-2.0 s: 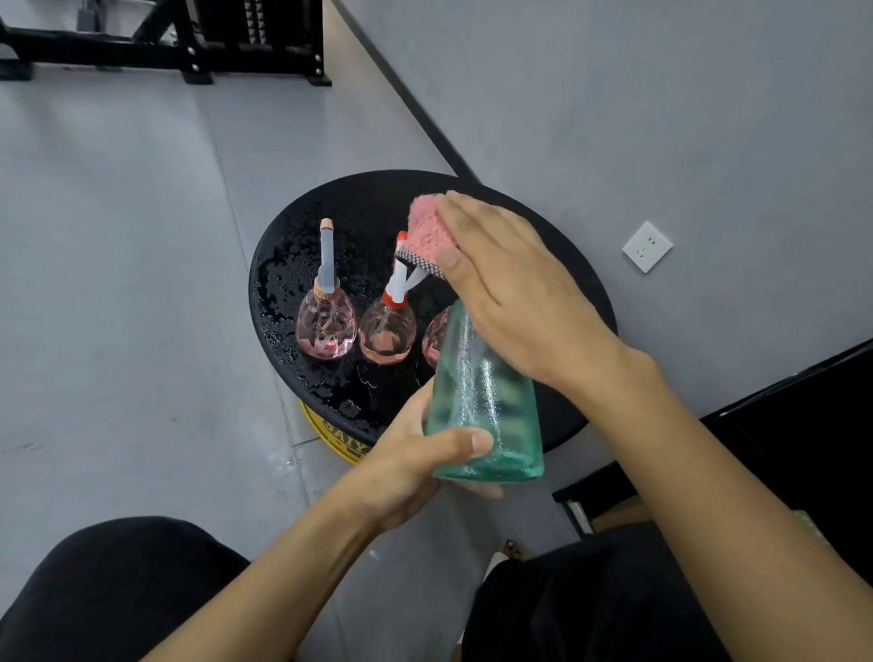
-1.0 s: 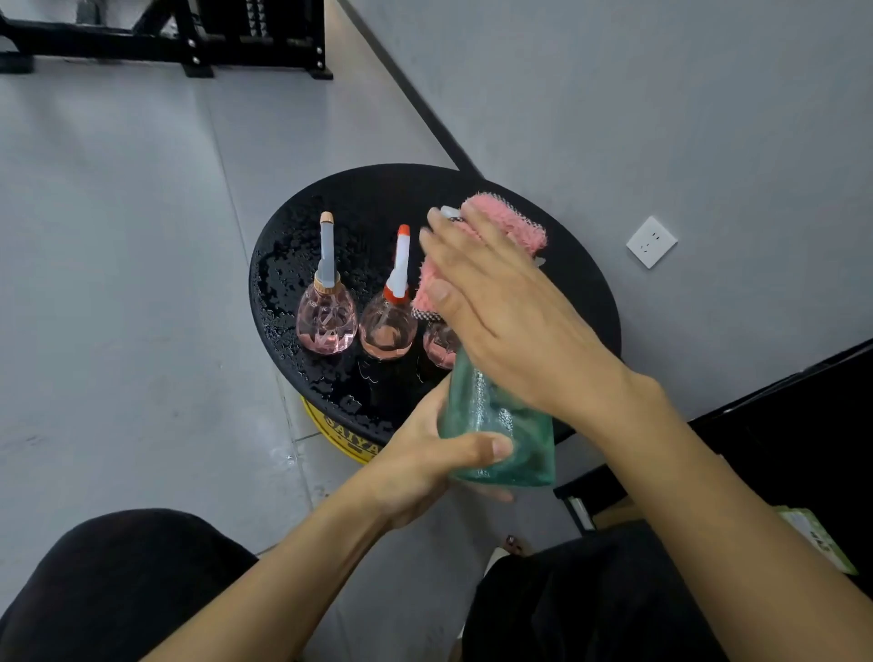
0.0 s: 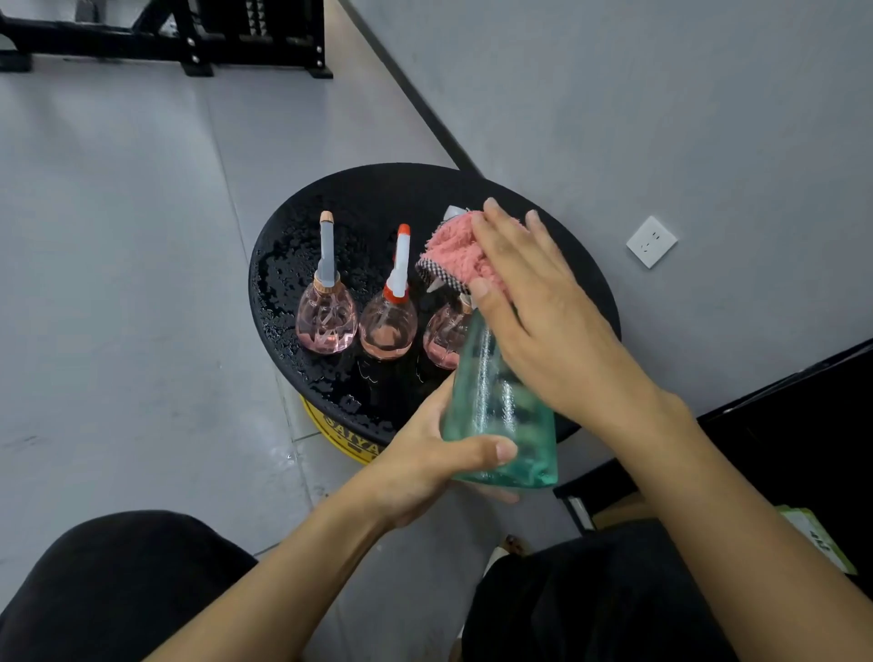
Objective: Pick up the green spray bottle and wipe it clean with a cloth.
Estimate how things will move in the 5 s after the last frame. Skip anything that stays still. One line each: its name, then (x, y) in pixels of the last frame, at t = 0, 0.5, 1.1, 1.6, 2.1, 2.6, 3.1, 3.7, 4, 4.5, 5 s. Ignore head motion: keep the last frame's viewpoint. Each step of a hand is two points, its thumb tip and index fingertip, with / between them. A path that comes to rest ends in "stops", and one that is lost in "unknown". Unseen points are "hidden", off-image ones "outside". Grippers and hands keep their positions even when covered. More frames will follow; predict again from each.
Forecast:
green spray bottle: (496, 382) (452, 383) (449, 384) (476, 274) (439, 382) (460, 367) (459, 367) (452, 372) (445, 399) (452, 417) (446, 401)
pink cloth: (458, 251) (441, 312) (447, 326) (456, 340) (447, 326) (458, 294) (464, 294) (456, 307) (449, 327) (455, 333) (454, 333)
left hand: (514, 451)/(518, 379) (486, 426)/(491, 379) (487, 425)/(491, 373) (500, 411)/(497, 362) (491, 415)/(492, 378) (487, 410)/(503, 367) (484, 397)/(496, 351) (483, 411)/(501, 383) (463, 398)/(501, 388) (480, 382)/(470, 362) (460, 365)/(496, 358)
right hand: (475, 274)/(475, 209) (490, 365)/(441, 297) (471, 351)/(456, 284) (436, 365)/(446, 285) (435, 356)/(455, 265) (458, 310)/(471, 245) (458, 305)/(478, 237) (439, 312)/(466, 244) (435, 339)/(454, 261) (440, 367)/(459, 279) (434, 352)/(454, 274)

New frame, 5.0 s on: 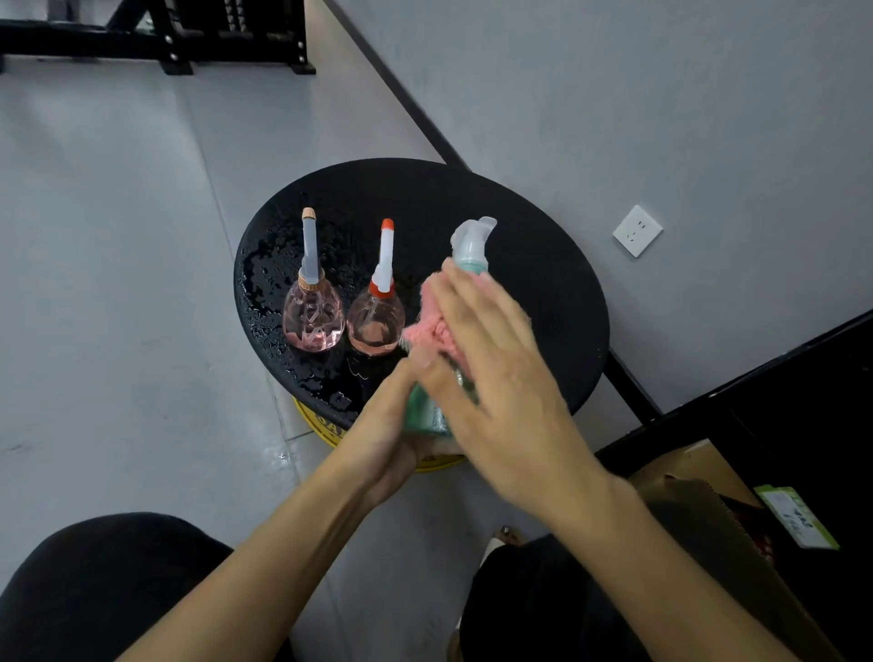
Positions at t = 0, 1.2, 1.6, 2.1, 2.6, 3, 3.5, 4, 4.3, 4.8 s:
green spray bottle: (431, 393) (439, 285) (437, 362) (494, 305) (547, 330) (567, 313) (557, 310) (678, 302) stops
pink cloth: (435, 325) (424, 334) (446, 289) (443, 360) (517, 341) (600, 311) (602, 321) (607, 327) (597, 334) (603, 320)
left hand: (443, 357)/(480, 349) (428, 338)/(462, 349) (445, 360)/(478, 359) (400, 316)/(476, 335) (511, 331)/(500, 331) (544, 366)/(521, 328) (529, 358)/(511, 315) (563, 288)/(572, 301) (578, 320)/(584, 319) (579, 294)/(604, 288)
right hand: (414, 344)/(434, 266) (413, 380)/(418, 296) (459, 315)/(460, 253) (448, 387)/(433, 323) (558, 367)/(545, 327) (634, 308)/(622, 281) (619, 315)/(608, 292) (619, 310)/(636, 251) (620, 320)/(660, 238) (627, 321)/(685, 232)

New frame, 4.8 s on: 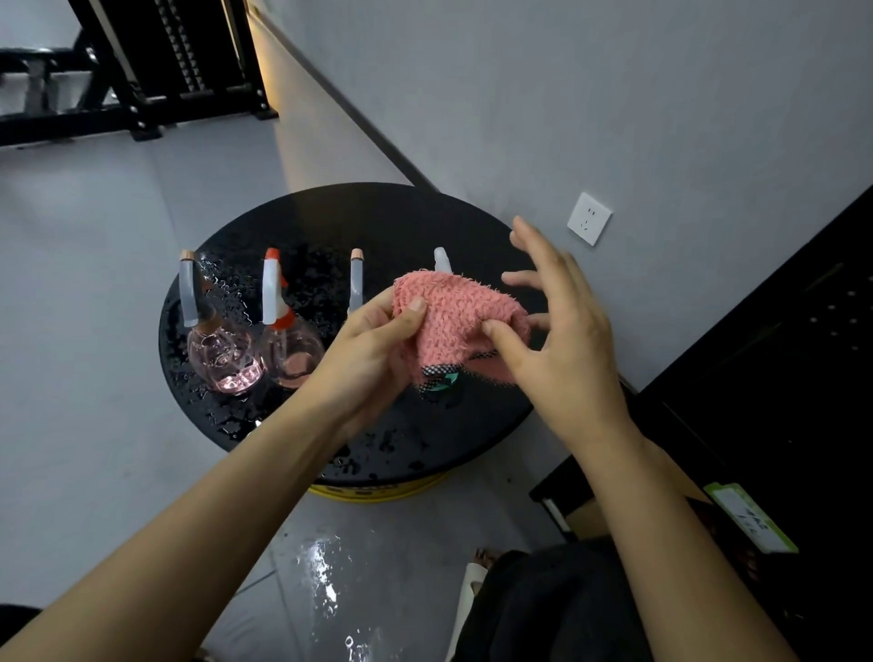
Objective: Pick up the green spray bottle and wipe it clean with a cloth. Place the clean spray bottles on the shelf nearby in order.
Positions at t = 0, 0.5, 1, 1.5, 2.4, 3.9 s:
pink cloth: (456, 325) (437, 364) (454, 362) (444, 381) (462, 368) (494, 384)
left hand: (426, 300)/(455, 290) (420, 378)/(408, 342) (450, 352)/(462, 343) (442, 355)/(460, 357) (451, 329)/(468, 353) (506, 471)/(501, 411)
right hand: (487, 322)/(517, 216) (494, 321)/(504, 225) (489, 323)/(508, 228) (475, 353)/(474, 244) (475, 342)/(475, 254) (537, 338)/(534, 317)

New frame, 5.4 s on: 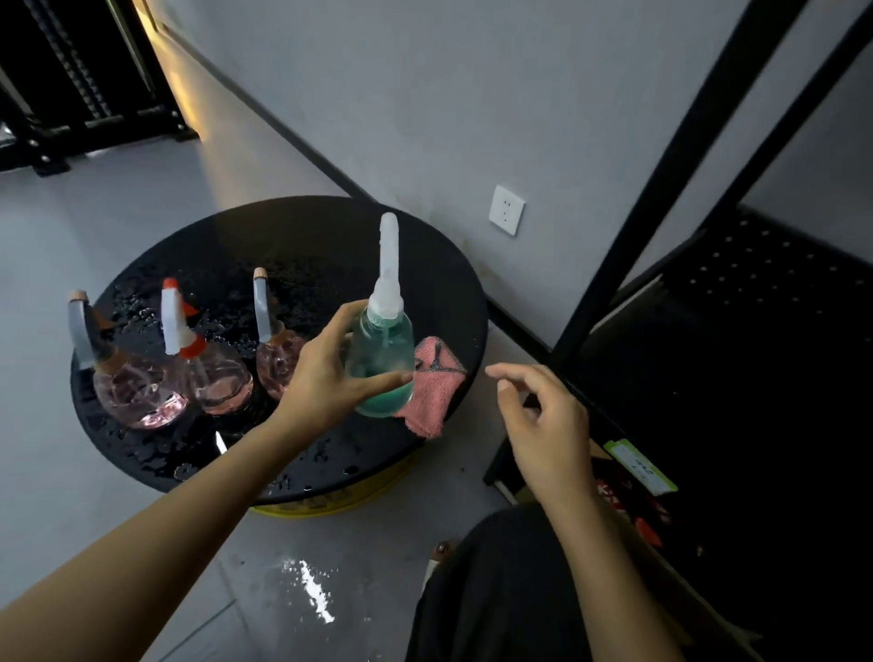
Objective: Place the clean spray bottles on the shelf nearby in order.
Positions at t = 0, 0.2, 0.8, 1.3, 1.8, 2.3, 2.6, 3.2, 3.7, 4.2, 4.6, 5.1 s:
green spray bottle: (383, 341) (464, 369) (774, 399) (764, 354) (764, 347) stops
pink spray bottle with grey trigger: (278, 352) (278, 352) (278, 352) (278, 352) (278, 352) (278, 352) (278, 352) (278, 352) (300, 360) (309, 365) (466, 374) (774, 433)
left hand: (415, 381)/(387, 309) (493, 421)/(480, 318) (805, 450)/(793, 351) (783, 385)/(788, 322) (795, 387)/(759, 304) (615, 390)/(639, 373) (432, 380)/(442, 374) (258, 383)/(246, 347) (291, 335)/(274, 317) (315, 339)/(305, 328) (505, 356)/(501, 323) outside
right hand: (506, 385)/(487, 372) (610, 407)/(587, 388) outside outside outside (738, 422)/(713, 401) (512, 379)/(489, 368) (326, 388)/(302, 381) (324, 382)/(300, 378) (397, 378)/(372, 370) (639, 400)/(605, 387) outside

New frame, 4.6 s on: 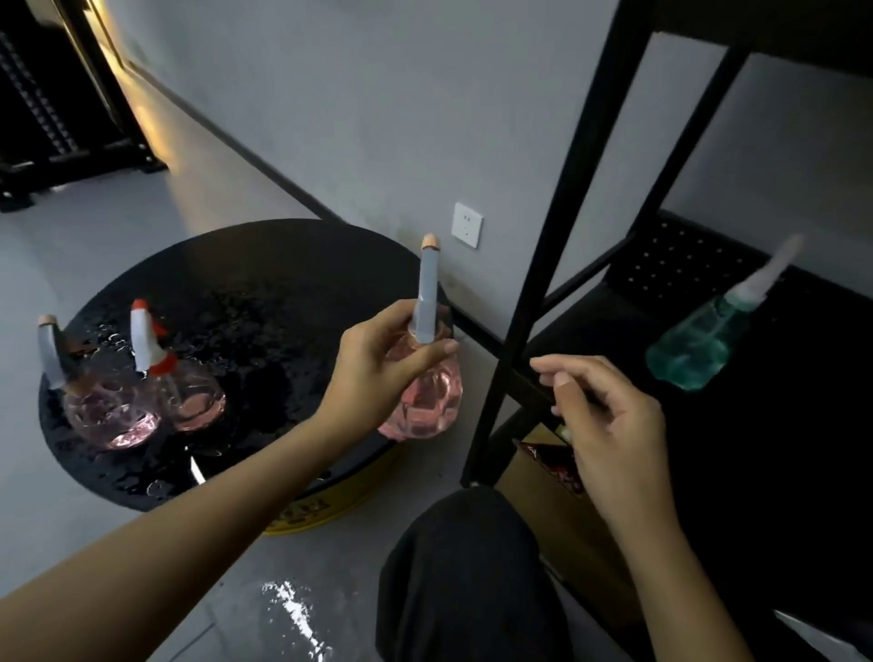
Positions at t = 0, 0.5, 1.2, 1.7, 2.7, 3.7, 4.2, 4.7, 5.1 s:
pink spray bottle with grey trigger: (424, 371) (701, 404) (773, 380) (779, 375) hidden hidden hidden (778, 377) (778, 377)
spray bottle with red and white trigger: (181, 385) (181, 385) (181, 385) (181, 385) (181, 385) (200, 386) (267, 359) (513, 376) (621, 383)
left hand: (448, 346)/(444, 318) (790, 383)/(765, 352) (845, 361)/(825, 347) (799, 365)/(789, 327) (193, 395)/(204, 384) (167, 361)/(140, 321) (242, 318)/(214, 264) (541, 342)/(543, 266) (685, 348)/(705, 293)
right hand: (560, 374)/(531, 365) (860, 445)/(836, 423) outside/(868, 449) (865, 458)/(826, 434) (331, 390)/(302, 390) (280, 407)/(253, 408) (358, 388)/(329, 384) (631, 392)/(604, 381) (761, 424)/(737, 411)

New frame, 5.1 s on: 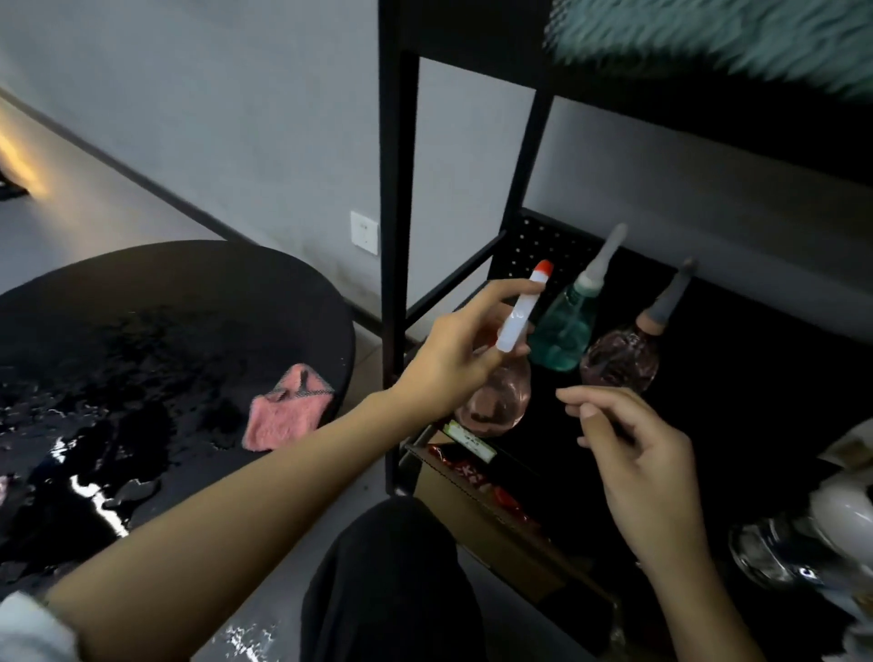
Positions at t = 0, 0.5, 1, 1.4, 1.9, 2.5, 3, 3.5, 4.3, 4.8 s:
spray bottle with red and white trigger: (498, 375) (538, 377) (531, 376) stops
pink spray bottle with grey trigger: outside outside outside outside outside outside outside (30, 462) (478, 415) (603, 421)
left hand: (521, 341)/(532, 288) (564, 345)/(574, 294) (525, 352)/(509, 286) (392, 353)/(406, 328) (110, 424)/(130, 409) outside outside (31, 437)/outside (505, 395)/(495, 335) (643, 403)/(626, 336)
right hand: (583, 403)/(559, 396) (620, 421)/(592, 407) (589, 413)/(561, 400) (472, 398)/(447, 391) (262, 413)/(232, 412) (142, 453)/(94, 462) (139, 451)/(106, 457) (221, 433)/(190, 433) (601, 420)/(580, 411) (700, 453)/(678, 440)

